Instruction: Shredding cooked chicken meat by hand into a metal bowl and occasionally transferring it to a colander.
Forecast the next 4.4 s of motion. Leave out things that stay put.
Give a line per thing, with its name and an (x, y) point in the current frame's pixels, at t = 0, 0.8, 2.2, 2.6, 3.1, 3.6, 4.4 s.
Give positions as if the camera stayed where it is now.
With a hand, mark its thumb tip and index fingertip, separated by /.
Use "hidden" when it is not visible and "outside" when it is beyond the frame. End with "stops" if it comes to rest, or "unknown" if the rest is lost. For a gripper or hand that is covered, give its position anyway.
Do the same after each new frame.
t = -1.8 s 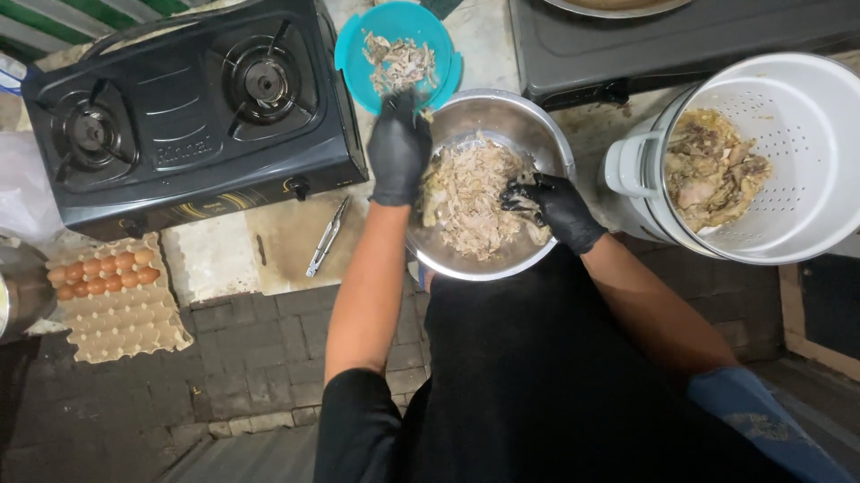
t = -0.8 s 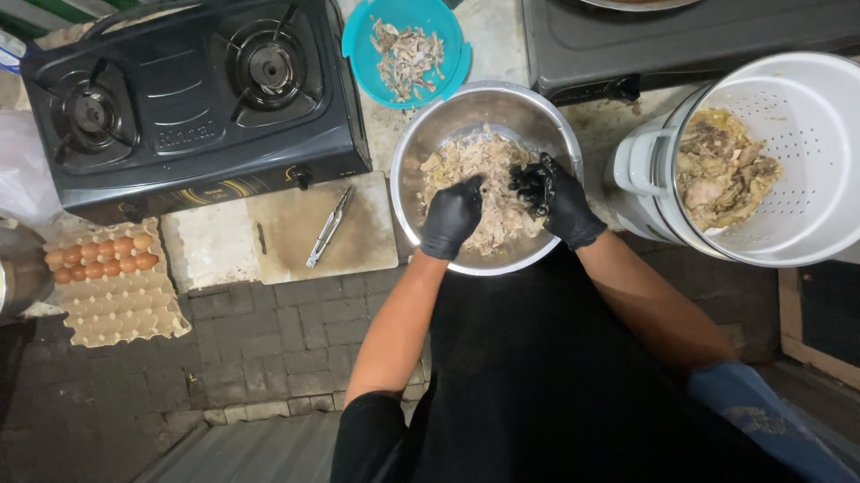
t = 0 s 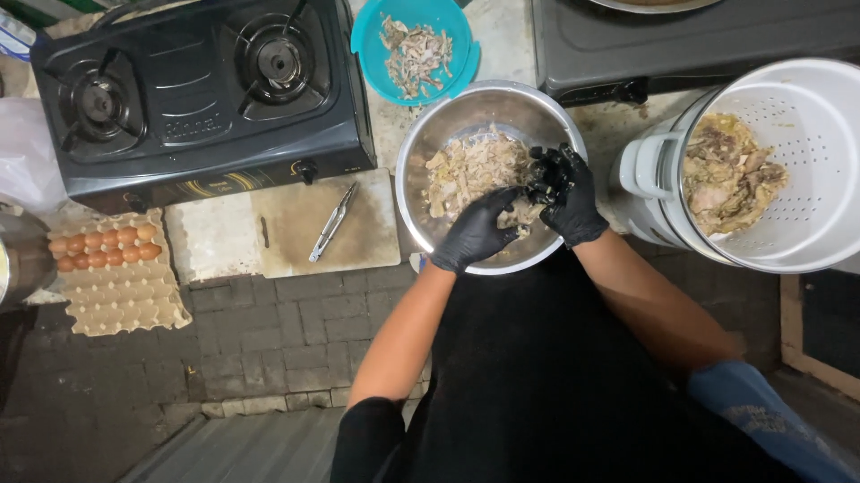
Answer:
left hand: (524, 230)/(526, 188) (490, 209)/(495, 197) (487, 200)/(496, 190) (430, 150)/(431, 138) (479, 201)/(481, 186) (476, 204)/(481, 187) (476, 207)/(486, 198)
right hand: (562, 146)/(534, 155) (571, 151)/(547, 149) (507, 191)/(511, 177) (523, 200)/(521, 186) (529, 222)/(516, 201) (491, 207)/(498, 196) (497, 206)/(502, 196)

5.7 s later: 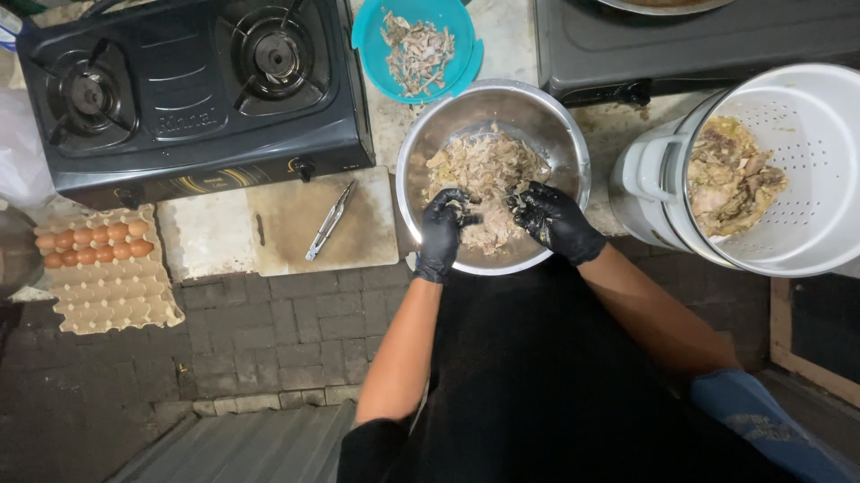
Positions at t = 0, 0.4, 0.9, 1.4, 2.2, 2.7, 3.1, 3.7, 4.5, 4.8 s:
small cooked chicken piece: (461, 209) (482, 208) (511, 205) (509, 209) (411, 94) (409, 81) hidden hidden hidden hidden
left hand: (457, 204)/(465, 192) (463, 198)/(469, 187) (502, 212)/(505, 195) (502, 213)/(505, 199) (402, 96)/(400, 83) (408, 93)/(415, 91) (431, 193)/(426, 186) (462, 212)/(463, 197) (446, 187)/(439, 165) (444, 198)/(433, 173)
right hand: (527, 193)/(525, 185) (519, 192)/(521, 184) (505, 184)/(508, 179) (507, 209)/(501, 197) (524, 212)/(529, 189) (493, 213)/(495, 201) (441, 206)/(448, 188) (476, 206)/(475, 198) (458, 194)/(467, 175) (453, 188)/(464, 174)

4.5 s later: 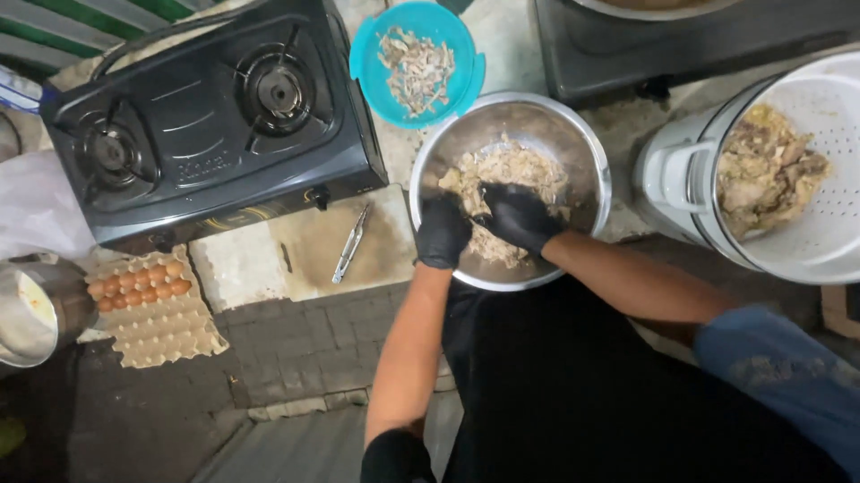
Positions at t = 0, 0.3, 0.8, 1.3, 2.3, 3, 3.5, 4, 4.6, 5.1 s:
bony cooked chicken piece: hidden hidden hidden hidden (534, 205) (532, 213) hidden hidden (514, 220) (516, 232)
left hand: (463, 211)/(454, 190) (463, 221)/(449, 198) (466, 224)/(459, 196) (481, 231)/(484, 205) (513, 217)/(516, 200) (524, 215)/(522, 208) (485, 215)/(491, 194) (487, 225)/(495, 210) (496, 226)/(501, 214) (506, 233)/(505, 217)
right hand: (476, 219)/(483, 198) (471, 213)/(480, 197) (472, 199)/(482, 199) (499, 193)/(502, 177) (535, 204)/(530, 184) (528, 225)/(528, 205) (541, 200)/(530, 190) (525, 221)/(525, 210) (523, 215)/(522, 204) (525, 224)/(526, 222)

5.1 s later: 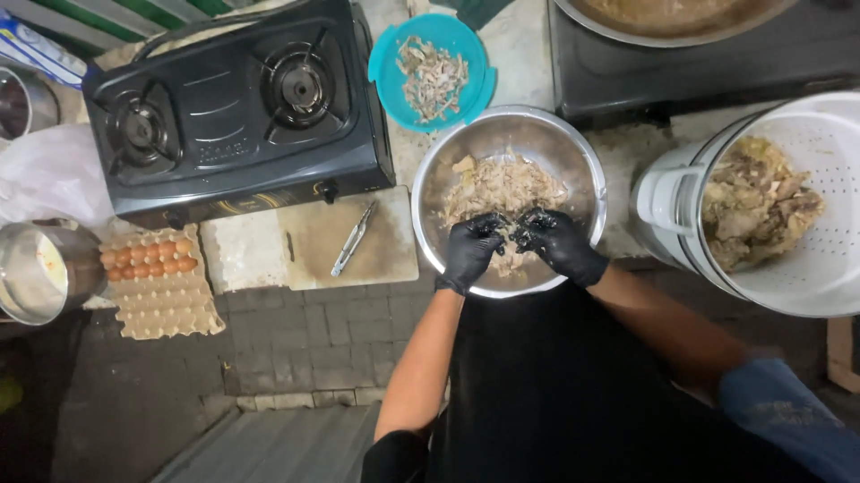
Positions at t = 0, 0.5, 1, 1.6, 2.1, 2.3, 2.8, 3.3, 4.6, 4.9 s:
bony cooked chicken piece: (509, 231) (509, 234) (513, 242) (516, 235) (517, 249) (514, 250) (511, 241) (514, 234) (447, 58) hidden
left hand: (500, 231)/(500, 215) (499, 236)/(506, 219) (503, 246)/(505, 235) (507, 241)/(511, 225) (510, 255)/(513, 240) (513, 256)/(515, 241) (511, 251)/(509, 251) (516, 241)/(516, 231) (482, 236)/(487, 220) (502, 264)/(503, 245)
right hand: (518, 223)/(520, 221) (515, 224)/(517, 225) (517, 237)/(517, 240) (520, 234)/(523, 234) (519, 243)/(522, 242) (517, 243)/(516, 240) (512, 238)/(507, 237) (530, 213)/(522, 216) (449, 73)/(452, 57) (440, 66)/(444, 72)

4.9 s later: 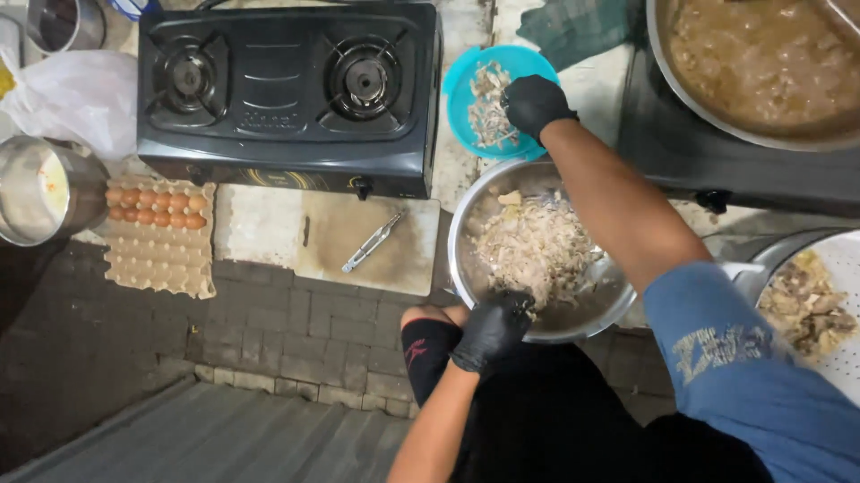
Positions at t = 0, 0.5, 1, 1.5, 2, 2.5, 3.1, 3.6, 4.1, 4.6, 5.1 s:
pale cooked chicken chunk: (509, 199) (509, 199) (509, 199) (509, 199) (509, 199) (521, 233) (536, 277) (542, 258) (535, 266) (534, 256) hidden
left hand: (529, 310)/(534, 292) (530, 311)/(532, 292) (522, 305)/(527, 291) (521, 305)/(527, 291) (496, 241)/(488, 218) (503, 245)/(501, 242) (513, 273)/(521, 265) (539, 273)/(542, 243) (519, 265)/(522, 247) (515, 258)/(510, 251) (511, 275)/(518, 253)
right hand: (510, 101)/(511, 107) (503, 100)/(511, 107) (522, 96)/(525, 81) (545, 97)/(541, 99) (551, 277)/(565, 279) (536, 263)/(542, 234) (538, 286)/(539, 252) (550, 273)/(554, 264) (543, 280)/(553, 276) (558, 269)/(561, 246) (561, 261)/(565, 251)

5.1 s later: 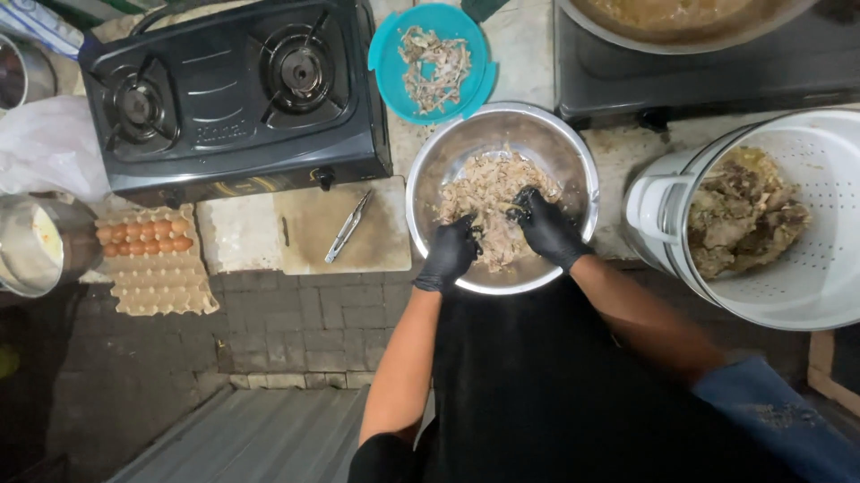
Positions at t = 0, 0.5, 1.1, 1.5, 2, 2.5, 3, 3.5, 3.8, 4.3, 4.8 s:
left hand: (471, 234)/(475, 212) (478, 229)/(480, 204) (486, 211)/(496, 198) (479, 217)/(484, 209) (480, 223)/(486, 199) (491, 217)/(496, 208) (482, 222)/(478, 209) (493, 209)/(502, 189) (489, 199)/(496, 189) (477, 209)/(484, 187) (491, 202)/(498, 193)
right hand: (517, 211)/(520, 201) (515, 201)/(518, 196) (505, 215)/(506, 199) (500, 218)/(502, 201) (536, 179)/(526, 174) (507, 230)/(513, 187) (528, 198)/(532, 178) (516, 201)/(513, 179) (502, 201)/(502, 184) (520, 202)/(513, 182) (512, 205)/(508, 193)

